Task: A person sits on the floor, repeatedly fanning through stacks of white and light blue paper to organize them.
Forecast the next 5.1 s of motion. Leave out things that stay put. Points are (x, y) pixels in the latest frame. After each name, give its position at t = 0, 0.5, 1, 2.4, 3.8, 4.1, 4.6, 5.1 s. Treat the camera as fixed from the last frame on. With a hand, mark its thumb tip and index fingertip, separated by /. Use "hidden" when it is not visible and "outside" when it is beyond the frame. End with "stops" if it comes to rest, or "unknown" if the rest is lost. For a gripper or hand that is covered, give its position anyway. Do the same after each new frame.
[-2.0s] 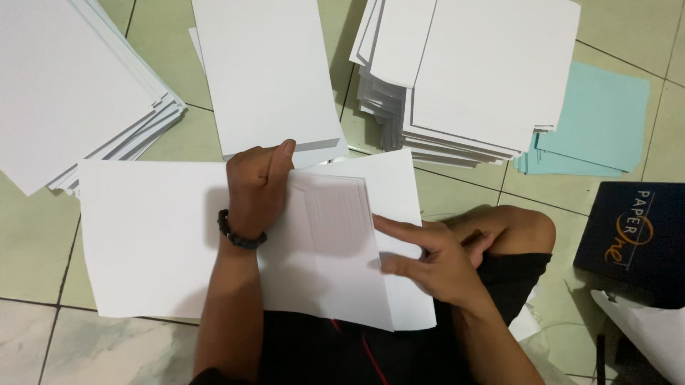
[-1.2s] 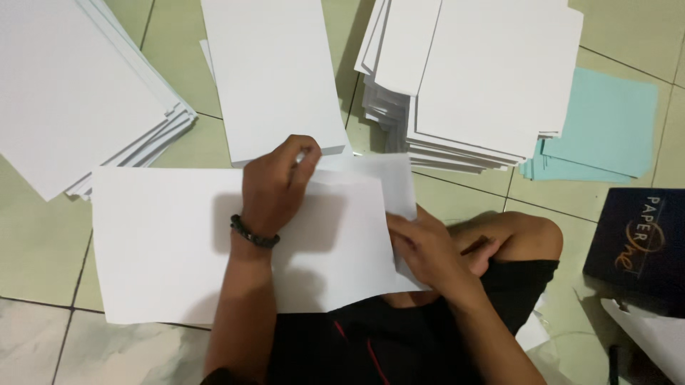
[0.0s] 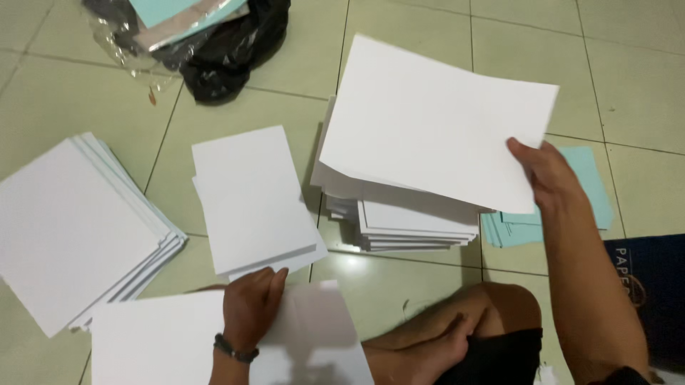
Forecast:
batch of white sheets: (439, 128) (414, 147) (409, 155) stops
left hand: (282, 273)/(264, 299) (280, 271)/(263, 295) (276, 269)/(260, 296) (259, 258)/(247, 289) (247, 266)/(241, 296) (257, 264)/(241, 294) (255, 264)/(240, 294) (257, 263)/(236, 292)
right hand: (508, 142)/(502, 138) (476, 145)/(474, 140) (346, 326)/(331, 301) (354, 370)/(336, 339) (345, 382)/(330, 353) (365, 352)/(346, 327) (357, 368)/(349, 327) (359, 375)/(351, 326)

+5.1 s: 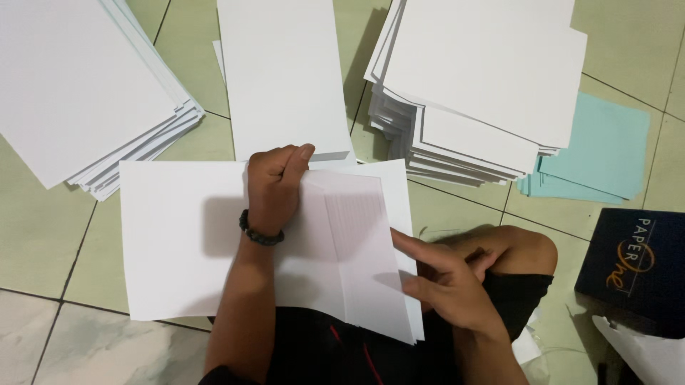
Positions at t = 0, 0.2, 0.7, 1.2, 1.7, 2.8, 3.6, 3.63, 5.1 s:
right hand: (401, 282)/(396, 236) (395, 280)/(390, 237) (399, 262)/(413, 199) (394, 275)/(387, 240) (386, 280)/(386, 235) (390, 255)/(402, 202) (388, 253)/(394, 202) (389, 254)/(389, 213) (388, 254)/(377, 226)

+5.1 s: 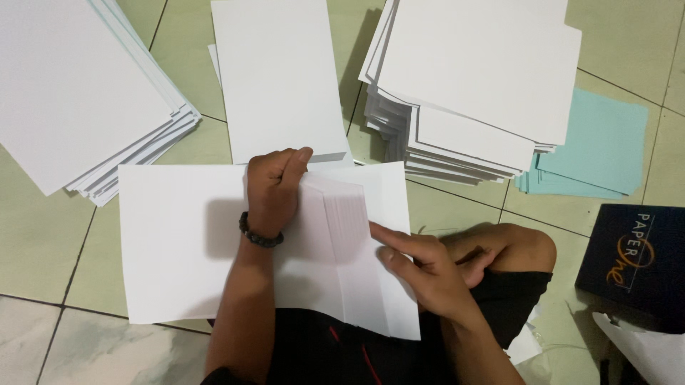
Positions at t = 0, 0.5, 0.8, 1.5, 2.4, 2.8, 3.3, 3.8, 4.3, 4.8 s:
batch of white sheets: hidden hidden hidden hidden hidden (301, 235) (356, 229) (490, 65) stops
left hand: (305, 151)/(278, 178) (295, 146)/(297, 184) (301, 146)/(298, 183) (296, 146)/(299, 182) (314, 143)/(306, 180) (332, 152)/(324, 182) (294, 162)/(293, 187) (289, 160)/(293, 180) (296, 157)/(295, 181) (300, 142)/(286, 173)
right hand: (384, 255)/(373, 228) (384, 263)/(382, 222) (381, 251)/(378, 212) (376, 254)/(384, 199) (381, 244)/(370, 219) (385, 235)/(371, 200) (438, 232)/(430, 225) (503, 117)/(487, 127) (447, 193)/(463, 176) (370, 232)/(361, 245)

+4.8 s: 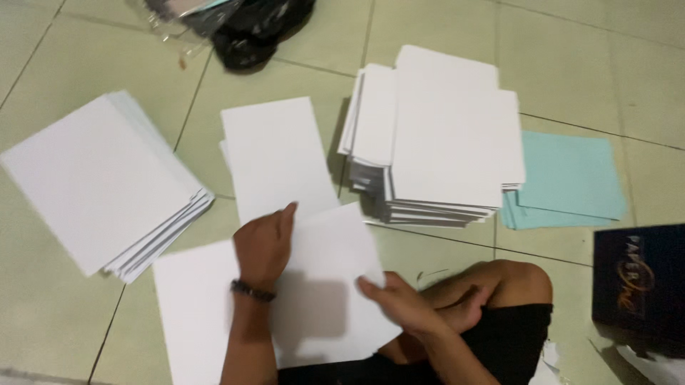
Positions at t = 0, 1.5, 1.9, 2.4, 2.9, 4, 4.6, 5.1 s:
thick stack of white paper: (276, 302) (250, 294) (252, 292) (279, 297) stops
left hand: (291, 209)/(282, 237) (272, 189)/(263, 223) (274, 191)/(260, 222) (299, 213)/(277, 238) stops
right hand: (359, 280)/(354, 294) (338, 296)/(334, 301) (345, 296)/(342, 298) (411, 289)/(378, 298) (398, 330)/(377, 305) (394, 298)/(405, 241) (394, 309)/(380, 281) (396, 315)/(388, 282)

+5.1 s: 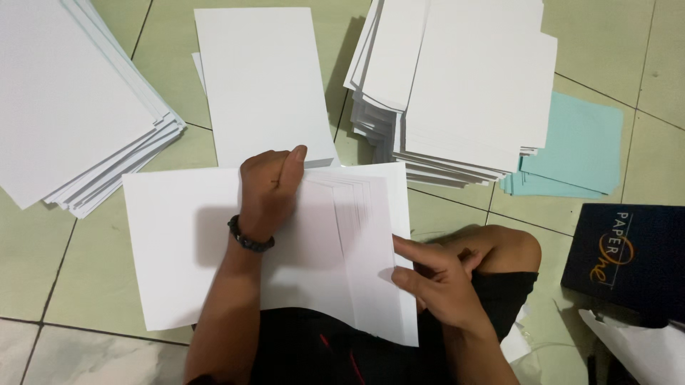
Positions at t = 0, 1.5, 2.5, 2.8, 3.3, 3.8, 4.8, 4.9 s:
left hand: (299, 151)/(271, 180) (298, 152)/(272, 179) (300, 154)/(274, 181) (299, 153)/(273, 182) (298, 153)/(272, 180) (300, 153)/(272, 181) (294, 146)/(292, 188) (292, 146)/(292, 186)
right hand: (397, 275)/(392, 239) (391, 262)/(396, 217) (394, 260)/(385, 232) (385, 271)/(387, 231) (379, 273)/(381, 233) (389, 256)/(380, 233) (381, 264)/(379, 223) (381, 261)/(381, 218)

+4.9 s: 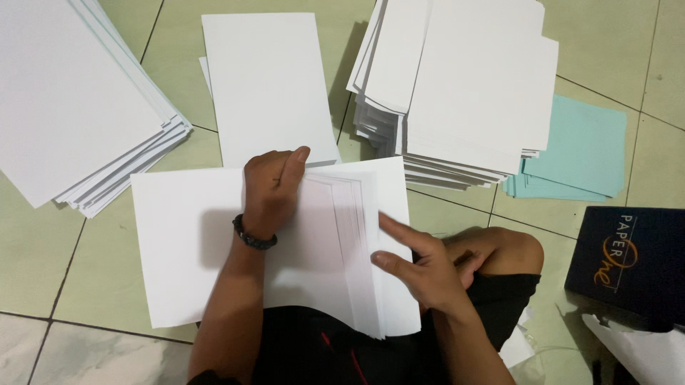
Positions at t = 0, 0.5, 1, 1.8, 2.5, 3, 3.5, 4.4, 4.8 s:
thick stack of white paper: (270, 245) (270, 244) (272, 243) (264, 245) (259, 268) (252, 244) (376, 219) (295, 85) (270, 93)
batch of white sheets: hidden hidden hidden (317, 225) (483, 95) (498, 68) (470, 69) stops
left hand: (294, 146)/(294, 185) (297, 146)/(295, 187) (302, 147)/(296, 189) (310, 156)/(315, 181) (273, 176)/(275, 204) (277, 165)/(273, 196) (318, 128)/(340, 132) (244, 97)/(216, 85) (240, 123)/(213, 95)
right hand: (382, 260)/(382, 217) (381, 268)/(378, 226) (376, 259)/(372, 219) (380, 243)/(354, 215) (548, 143)/(541, 127) (566, 93)/(558, 91) (454, 216)/(444, 230) (346, 142)/(360, 121) (308, 119)/(328, 111)

